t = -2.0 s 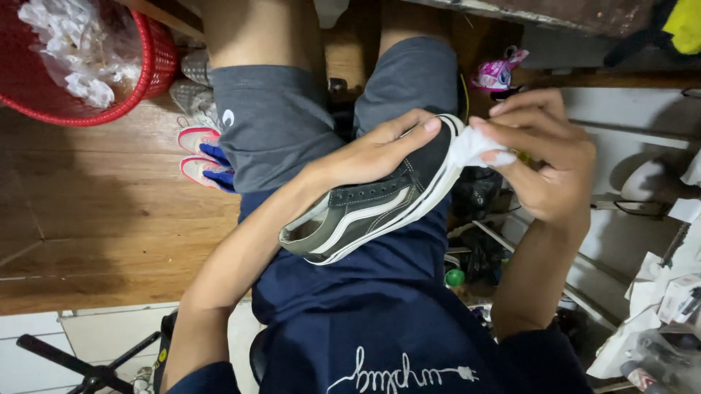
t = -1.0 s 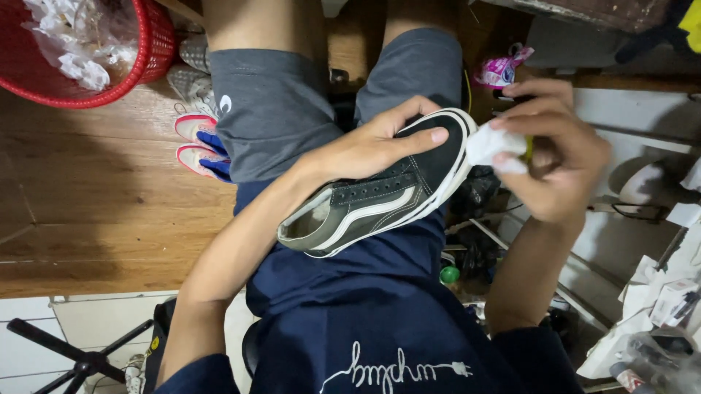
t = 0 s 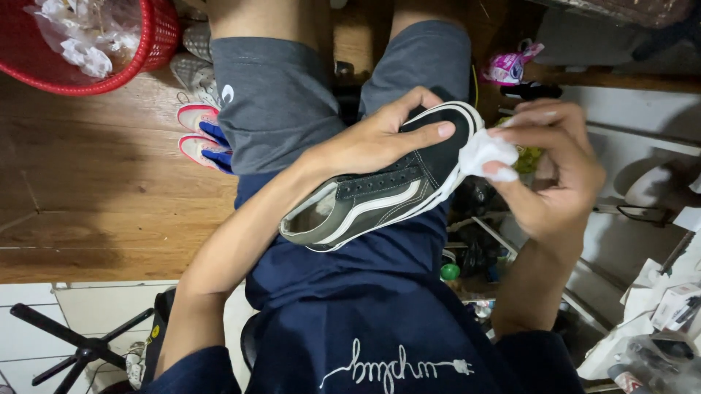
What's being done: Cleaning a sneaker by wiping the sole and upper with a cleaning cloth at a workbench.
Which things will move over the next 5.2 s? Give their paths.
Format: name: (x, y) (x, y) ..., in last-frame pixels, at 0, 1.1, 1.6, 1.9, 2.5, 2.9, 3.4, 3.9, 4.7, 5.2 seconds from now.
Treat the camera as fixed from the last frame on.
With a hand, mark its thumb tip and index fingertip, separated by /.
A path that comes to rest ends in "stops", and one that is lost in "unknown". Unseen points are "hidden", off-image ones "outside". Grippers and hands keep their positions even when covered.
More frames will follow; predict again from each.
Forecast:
black sneaker with white stripe: (386, 189) (381, 191) (387, 193) (389, 195) (378, 192) (364, 197) (373, 184) (389, 174) (374, 183) (373, 174)
small white cleaning cloth: (489, 154) (494, 157) (469, 203) (486, 186) (473, 186) (444, 218) (452, 210) (474, 203) (486, 197) (451, 228)
left hand: (447, 128)/(445, 123) (447, 127)/(473, 120) (457, 140)/(476, 131) (461, 142)/(477, 136) (459, 127)/(464, 128) (456, 134)/(451, 144) (470, 123)/(458, 132) (492, 112)/(489, 111) (477, 117)/(481, 114) (488, 107)/(485, 102)
right hand: (487, 159)/(502, 137) (501, 165)/(527, 132) (469, 209)/(488, 189) (481, 186)/(497, 170) (462, 189)/(476, 174) (459, 215)/(458, 201) (459, 205)/(460, 192) (472, 205)/(473, 191) (488, 189)/(487, 182) (452, 236)/(451, 220)

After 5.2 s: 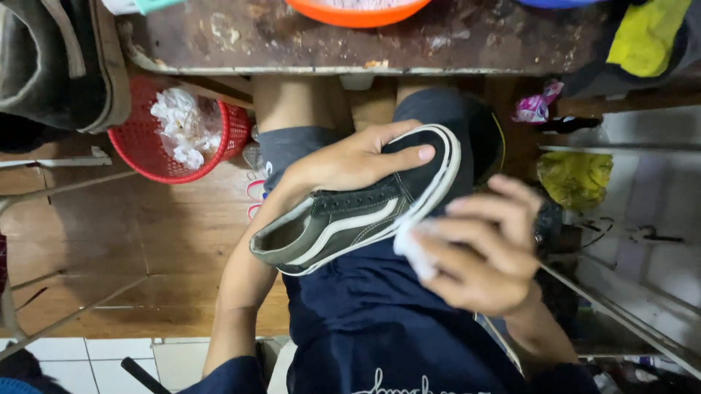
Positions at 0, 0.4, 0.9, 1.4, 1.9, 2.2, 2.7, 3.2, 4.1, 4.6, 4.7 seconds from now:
black sneaker with white stripe: (360, 211) (363, 216) (363, 228) (364, 230) (363, 233) (367, 235) (359, 247) (364, 236) (385, 233) (389, 223) (390, 223)
small white cleaning cloth: (415, 245) (422, 231) (433, 252) (430, 258) (445, 249) (462, 254) (467, 264) (450, 260) (490, 240) (485, 244) (454, 267)
left hand: (431, 152)/(445, 148) (432, 159)/(444, 152) (438, 177)/(442, 184) (440, 177)/(443, 185) (437, 181)/(450, 179) (444, 184)/(463, 178) (442, 198)/(469, 188) (443, 185)/(460, 182) (474, 177)/(441, 182) (478, 168)/(487, 165) (481, 166)/(469, 172)
right hand: (416, 251)/(415, 239) (430, 236)/(429, 213) (435, 265)/(438, 238) (430, 274)/(442, 249) (443, 262)/(457, 240) (465, 262)/(484, 241) (463, 275)/(490, 244) (447, 267)/(466, 241) (458, 280)/(474, 257) (467, 260)/(471, 247) (441, 277)/(436, 267)

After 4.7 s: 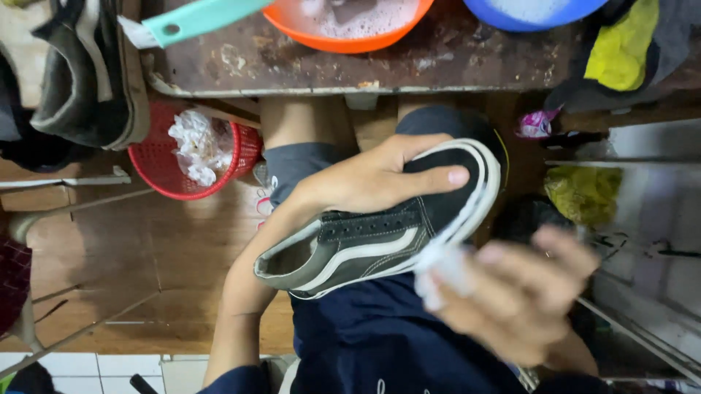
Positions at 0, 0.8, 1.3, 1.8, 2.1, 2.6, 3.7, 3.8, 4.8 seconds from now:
black sneaker with white stripe: (381, 230) (378, 228) (376, 228) (371, 225) stops
small white cleaning cloth: (442, 271) (492, 237) (511, 212) (498, 214) (473, 237) (464, 239) (483, 210) (459, 237) (458, 231)
left hand: (463, 174)/(455, 181) (459, 176)/(462, 187) (454, 174)/(456, 188) (451, 175)/(460, 183) (449, 172)/(435, 183) (448, 171)/(435, 180) (449, 165)/(438, 178) (447, 164)/(439, 176) (445, 164)/(448, 175)
right hand: (431, 281)/(425, 271) (473, 256)/(498, 239) (493, 237)/(508, 213) (482, 235)/(495, 214) (469, 233)/(479, 223) (457, 234)/(465, 222) (461, 218)/(513, 209) (447, 243)/(471, 229) (452, 234)/(463, 219)

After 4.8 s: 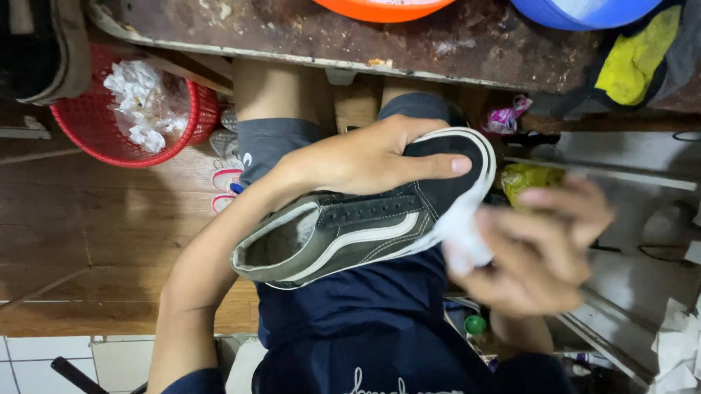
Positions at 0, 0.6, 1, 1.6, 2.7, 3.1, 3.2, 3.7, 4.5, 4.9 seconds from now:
black sneaker with white stripe: (369, 218) (375, 244) (381, 254) (398, 241) (403, 219) (415, 200) (413, 203) (407, 207) (412, 202) (408, 200)
small white cleaning cloth: (463, 235) (460, 255) (464, 256) (450, 233) (434, 237) (388, 265) (389, 267) (390, 257) (355, 315) (375, 292)
left hand: (465, 165)/(458, 174) (448, 183)/(471, 197) (449, 194)/(475, 217) (452, 165)/(473, 185) (448, 148)/(471, 138) (457, 168)/(464, 118) (452, 174)/(461, 121) (450, 187)/(461, 128) (445, 150)/(456, 112) (433, 134)/(449, 105)
right hand: (455, 237)/(472, 223) (452, 262)/(490, 247) (443, 286)/(467, 258) (435, 252)/(453, 233) (414, 260)/(428, 252) (385, 269)/(395, 253) (386, 263)/(401, 256) (386, 263)/(401, 257) (359, 330)/(356, 320) (363, 318)/(360, 315)

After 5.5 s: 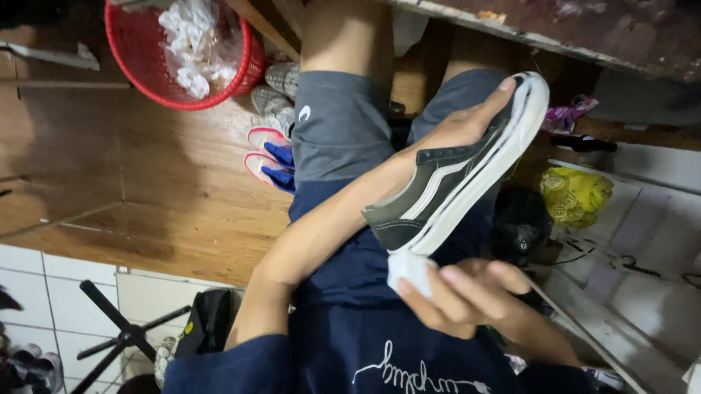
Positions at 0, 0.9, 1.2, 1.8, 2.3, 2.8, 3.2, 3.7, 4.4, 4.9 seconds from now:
black sneaker with white stripe: (460, 177) (449, 184) (450, 184) (448, 178) (442, 169) (431, 200) (437, 193) (444, 193) (443, 191) (438, 177)
small white cleaning cloth: (409, 273) (446, 238) (434, 238) (397, 245) (457, 194) (462, 206) (449, 211) (388, 263) (435, 228) (450, 192)
left hand: (511, 75)/(510, 121) (503, 158)/(532, 103) (513, 143)/(538, 105) (501, 133)/(523, 93) (505, 100)/(507, 121) (495, 140)/(504, 144) (526, 113)/(508, 159) (518, 120)/(487, 150) (519, 109)/(487, 141) (483, 102)/(480, 127)
right hand: (437, 278)/(406, 279) (432, 253)/(437, 245) (435, 253)/(435, 238) (404, 256)/(403, 239) (438, 207)/(457, 196) (464, 199)/(472, 190) (427, 223)/(445, 211) (382, 269)/(390, 261) (416, 240)/(443, 213) (444, 202)/(462, 184)

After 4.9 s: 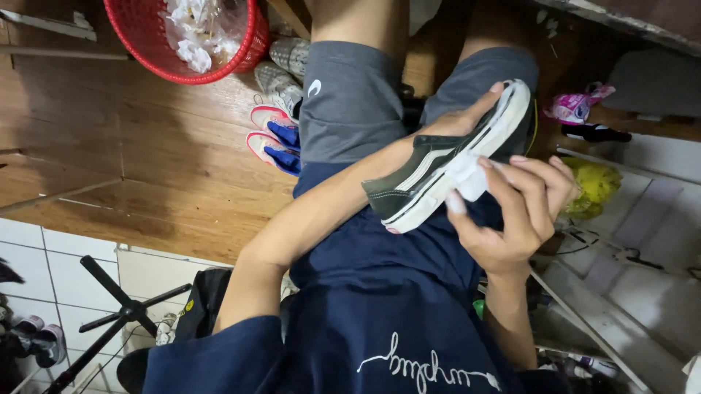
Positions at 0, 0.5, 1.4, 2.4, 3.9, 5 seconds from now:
black sneaker with white stripe: (449, 163) (453, 159) (446, 166) (440, 190) (414, 223) (411, 224)
small white cleaning cloth: (466, 177) (418, 235) (410, 231) (477, 214) (543, 210) (531, 221)
left hand: (503, 82)/(496, 112) (502, 82)/(476, 112) (522, 81)/(481, 115) (525, 129)/(526, 136) (496, 197)/(504, 208) (502, 191)/(505, 211)
right hand: (459, 187)/(479, 169) (417, 251)/(418, 234) (406, 248)/(409, 233) (470, 227)/(488, 212) (533, 223)/(544, 196) (524, 224)/(538, 202)

